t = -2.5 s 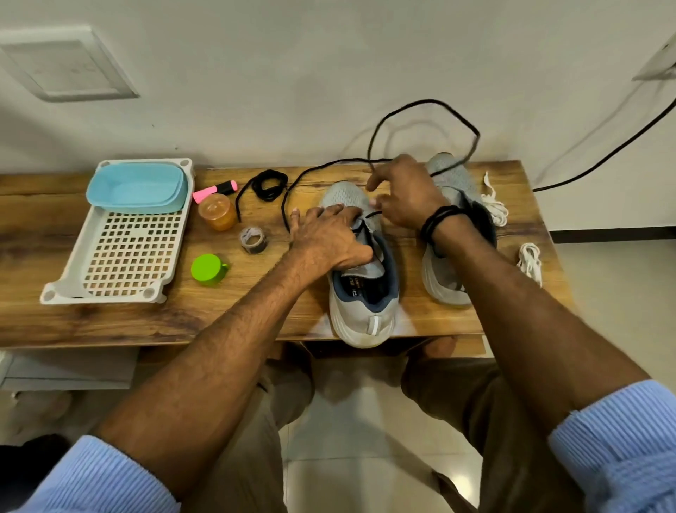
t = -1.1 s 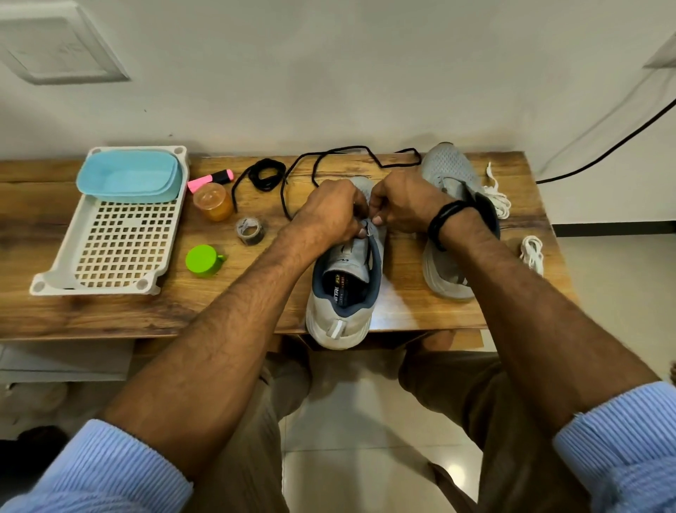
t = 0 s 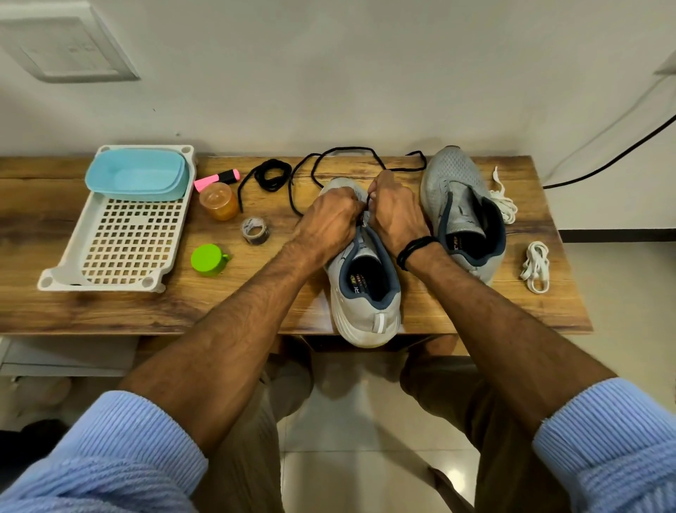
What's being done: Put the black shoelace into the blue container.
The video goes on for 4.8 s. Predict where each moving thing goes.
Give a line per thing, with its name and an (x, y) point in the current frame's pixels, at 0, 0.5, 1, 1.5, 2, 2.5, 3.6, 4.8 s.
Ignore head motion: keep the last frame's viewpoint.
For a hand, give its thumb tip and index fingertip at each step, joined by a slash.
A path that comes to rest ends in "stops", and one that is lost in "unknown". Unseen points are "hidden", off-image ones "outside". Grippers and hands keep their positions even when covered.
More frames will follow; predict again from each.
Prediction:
black shoelace: (343, 149) (360, 148) (356, 148) (381, 156) (357, 145) (338, 129) (383, 95) (329, 103)
grey sneaker: (360, 264) (361, 260) (363, 261) (354, 250) (357, 256) stops
left hand: (355, 211)/(356, 210) (340, 188)/(343, 179) (358, 214)/(324, 226) (345, 194)/(318, 205) (363, 119)/(360, 141) (299, 137)/(307, 131) (395, 112)/(399, 172) (327, 151)/(364, 95)
right hand: (382, 198)/(376, 189) (415, 139)/(413, 134) (389, 170)/(390, 165) (484, 66)/(484, 42) (377, 142)/(363, 108) (370, 129)/(364, 134) (415, 48)/(412, 66) (359, 160)/(364, 178)

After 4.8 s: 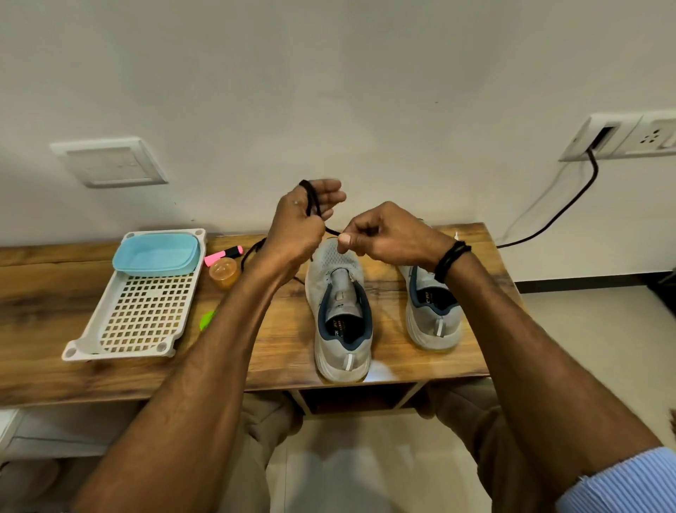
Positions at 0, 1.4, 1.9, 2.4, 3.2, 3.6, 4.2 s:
black shoelace: (314, 201) (328, 200) (342, 248) (340, 242) (342, 224) (342, 225) (332, 239)
left hand: (314, 233)/(339, 193) (333, 233)/(349, 198) (362, 226)/(369, 239) (343, 200)/(359, 247) (344, 199)/(322, 228) (346, 206)/(339, 237) (349, 206)/(343, 229)
right hand: (338, 239)/(342, 251) (346, 221)/(349, 246) (353, 203)/(356, 220) (350, 201)/(356, 216) (351, 229)/(345, 226) (346, 225)/(338, 221) (351, 219)/(346, 227)

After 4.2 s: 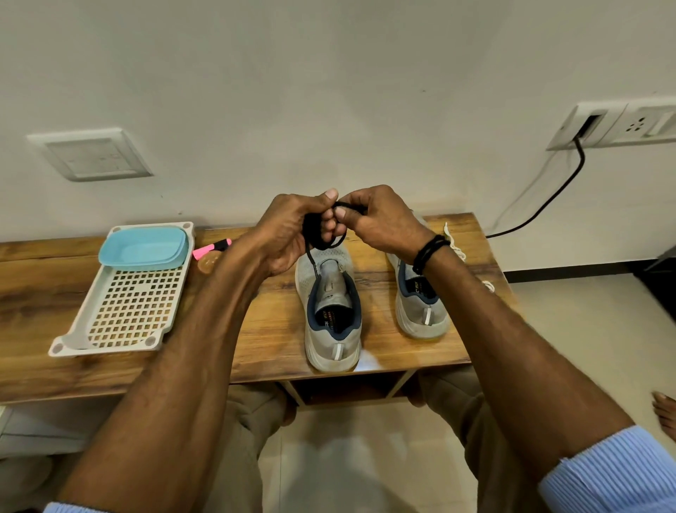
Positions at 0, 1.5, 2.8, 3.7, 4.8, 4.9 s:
black shoelace: (319, 228) (336, 208) (342, 210) (346, 212) (312, 217) (310, 218)
left hand: (335, 195)/(329, 218) (327, 178)/(321, 202) (331, 176)/(334, 211) (339, 174)/(343, 197) (248, 195)/(250, 213) (253, 213)/(249, 222)
right hand: (338, 209)/(333, 217) (341, 205)/(340, 213) (344, 196)/(336, 209) (347, 186)/(335, 194) (322, 205)/(323, 211) (320, 207)/(321, 212)

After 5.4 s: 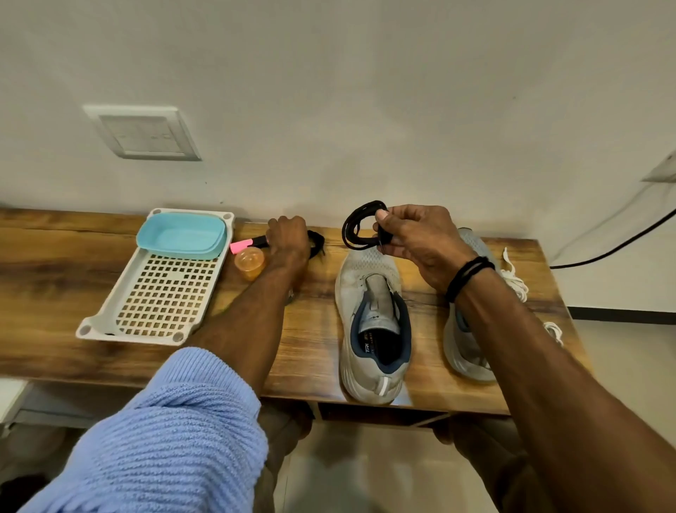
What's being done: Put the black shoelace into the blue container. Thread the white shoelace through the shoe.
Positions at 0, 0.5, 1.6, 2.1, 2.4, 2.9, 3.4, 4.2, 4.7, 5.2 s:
black shoelace: (365, 225) (329, 210) (200, 236) (197, 240) (198, 239) (199, 239) (202, 240) stops
black shoelace: (313, 243) (261, 208) (175, 239) (172, 239) (174, 237) (181, 240) (201, 238) (178, 243) stops
white shoelace: (514, 282) (514, 282) (514, 282) (514, 282) (514, 282) (514, 282) (514, 282) (513, 278) (512, 275) (484, 221)
left hand: (298, 239)/(295, 235) (250, 203)/(243, 209) (167, 234)/(151, 218) (165, 240)/(141, 225) (161, 231)/(146, 217) (174, 233)/(165, 222) (185, 225)/(186, 211) (425, 275)/(413, 261) (450, 255)/(448, 250) (477, 221)/(466, 233)
right hand: (379, 214)/(380, 219) (341, 193)/(332, 197) (197, 227)/(209, 213) (201, 234)/(207, 214) (201, 234)/(210, 222) (204, 222)/(205, 220) (240, 223)/(240, 225) (512, 278)/(507, 292) (504, 270)/(516, 288) (489, 220)/(502, 219)

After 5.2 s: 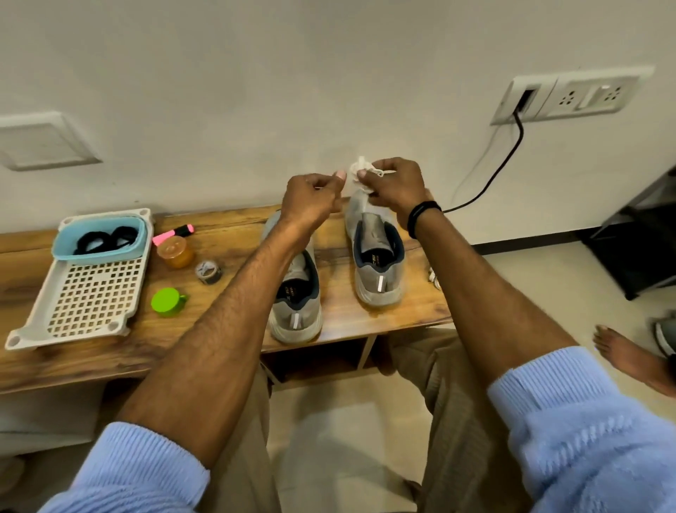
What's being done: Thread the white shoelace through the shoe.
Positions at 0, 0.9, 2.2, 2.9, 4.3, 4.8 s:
white shoelace: (363, 175) (319, 196) (313, 195) (329, 178) (310, 172) (308, 162)
left hand: (342, 172)/(341, 185) (312, 194)/(313, 190) (310, 199)/(309, 178) (247, 169)/(256, 168) (283, 183)/(290, 171) (277, 159)/(285, 155)
right hand: (359, 171)/(372, 170) (325, 176)/(325, 174) (311, 172)/(316, 186) (360, 177)/(351, 174) (353, 164)/(353, 157) (352, 158)/(352, 154)

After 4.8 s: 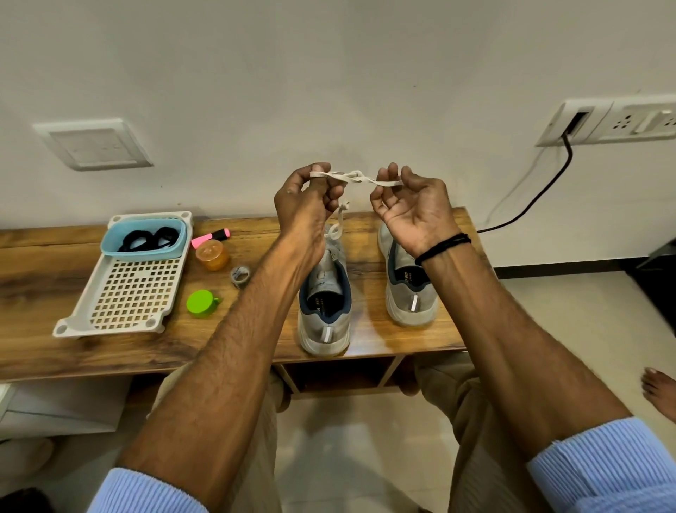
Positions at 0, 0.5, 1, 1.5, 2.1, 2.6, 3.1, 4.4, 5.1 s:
white shoelace: (352, 178) (353, 190) (345, 198) (343, 201) (342, 209) (358, 180) (358, 201) (345, 192) (346, 181)
left hand: (322, 173)/(329, 170) (337, 184)/(332, 173) (342, 188)/(338, 174) (342, 188)/(339, 174) (342, 183)/(344, 173) (307, 185)/(301, 145) (353, 203)/(335, 185) (311, 169)/(311, 169) (309, 162)/(311, 164)
right hand: (397, 175)/(397, 172) (374, 191)/(376, 188) (359, 185)/(357, 186) (366, 175)/(367, 169) (351, 194)/(353, 189) (397, 174)/(390, 169) (380, 170)/(369, 166) (381, 169)/(381, 169) (383, 168)/(386, 163)

